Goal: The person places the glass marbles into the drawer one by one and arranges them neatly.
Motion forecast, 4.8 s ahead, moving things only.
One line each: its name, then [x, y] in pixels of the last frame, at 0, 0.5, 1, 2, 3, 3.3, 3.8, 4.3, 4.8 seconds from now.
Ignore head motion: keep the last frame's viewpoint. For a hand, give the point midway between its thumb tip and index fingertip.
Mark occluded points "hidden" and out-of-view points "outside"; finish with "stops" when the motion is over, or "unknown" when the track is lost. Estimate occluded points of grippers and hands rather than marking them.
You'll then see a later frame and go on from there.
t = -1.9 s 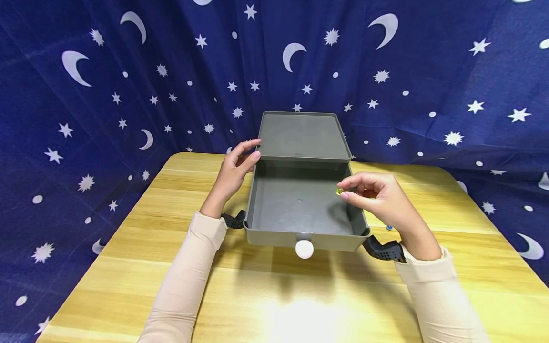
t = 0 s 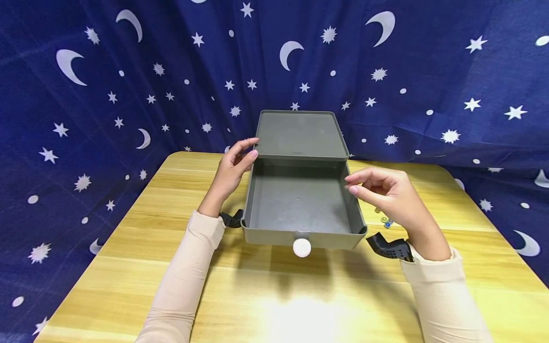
right hand: [358, 187] [376, 180] [388, 177] [401, 178] [406, 199] [404, 206] [403, 211] [401, 217] [399, 218]

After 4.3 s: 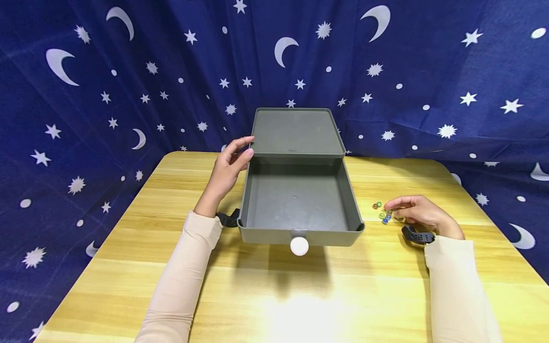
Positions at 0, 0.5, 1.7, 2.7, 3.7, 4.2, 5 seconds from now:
reddish-brown glass marble: [389, 212] [389, 212] [389, 212] [391, 209] [397, 194] [398, 185] [395, 180]
right hand: [398, 214] [396, 214] [398, 216] [401, 210] [407, 195] [407, 188] [404, 181]

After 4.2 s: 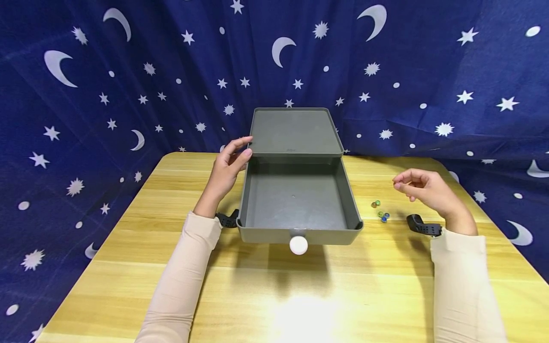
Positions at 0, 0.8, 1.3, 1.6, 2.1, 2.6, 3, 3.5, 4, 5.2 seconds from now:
reddish-brown glass marble: [395, 184] [392, 178] [388, 175] [385, 174] [380, 171] [370, 174] [361, 177] [349, 181] [339, 184] [333, 188]
right hand: [405, 187] [402, 180] [399, 177] [397, 176] [392, 174] [380, 177] [372, 179] [360, 184] [351, 188] [341, 191]

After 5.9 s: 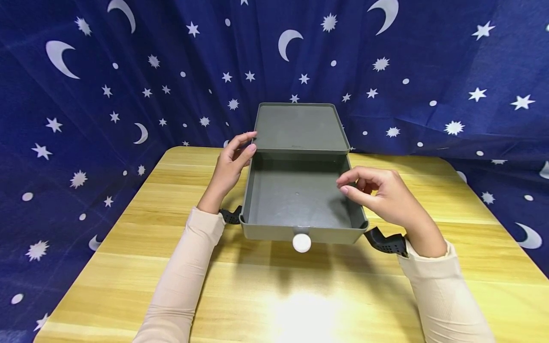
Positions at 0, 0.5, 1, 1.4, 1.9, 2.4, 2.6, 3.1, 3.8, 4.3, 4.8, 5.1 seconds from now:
right hand: [349, 189] [371, 184] [388, 175] [399, 172] [410, 173] [416, 174] [418, 178] [416, 186] [409, 198] [405, 206] [402, 211] [401, 212]

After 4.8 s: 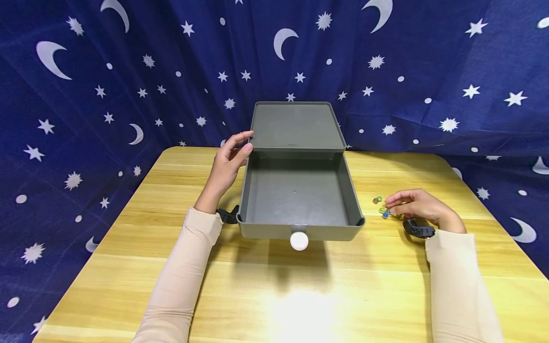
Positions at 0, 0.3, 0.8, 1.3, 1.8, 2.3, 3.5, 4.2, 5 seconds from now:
blue glass marble: [388, 212] [388, 212] [388, 212] [388, 211] [389, 209] [391, 207] [394, 191] [394, 179] [394, 164]
right hand: [398, 209] [397, 210] [396, 212] [397, 214] [398, 213] [401, 210] [405, 194] [404, 181] [404, 166]

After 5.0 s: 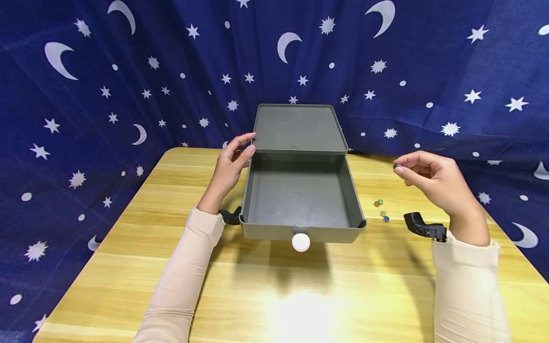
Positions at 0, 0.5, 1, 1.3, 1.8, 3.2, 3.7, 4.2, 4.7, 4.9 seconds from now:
blue glass marble: [396, 167] [387, 168] [368, 173] [361, 173] [346, 178] [310, 221] hidden hidden hidden hidden
right hand: [406, 169] [397, 170] [379, 176] [372, 177] [357, 181] [343, 188] [359, 183] [388, 171] [396, 176] [396, 179]

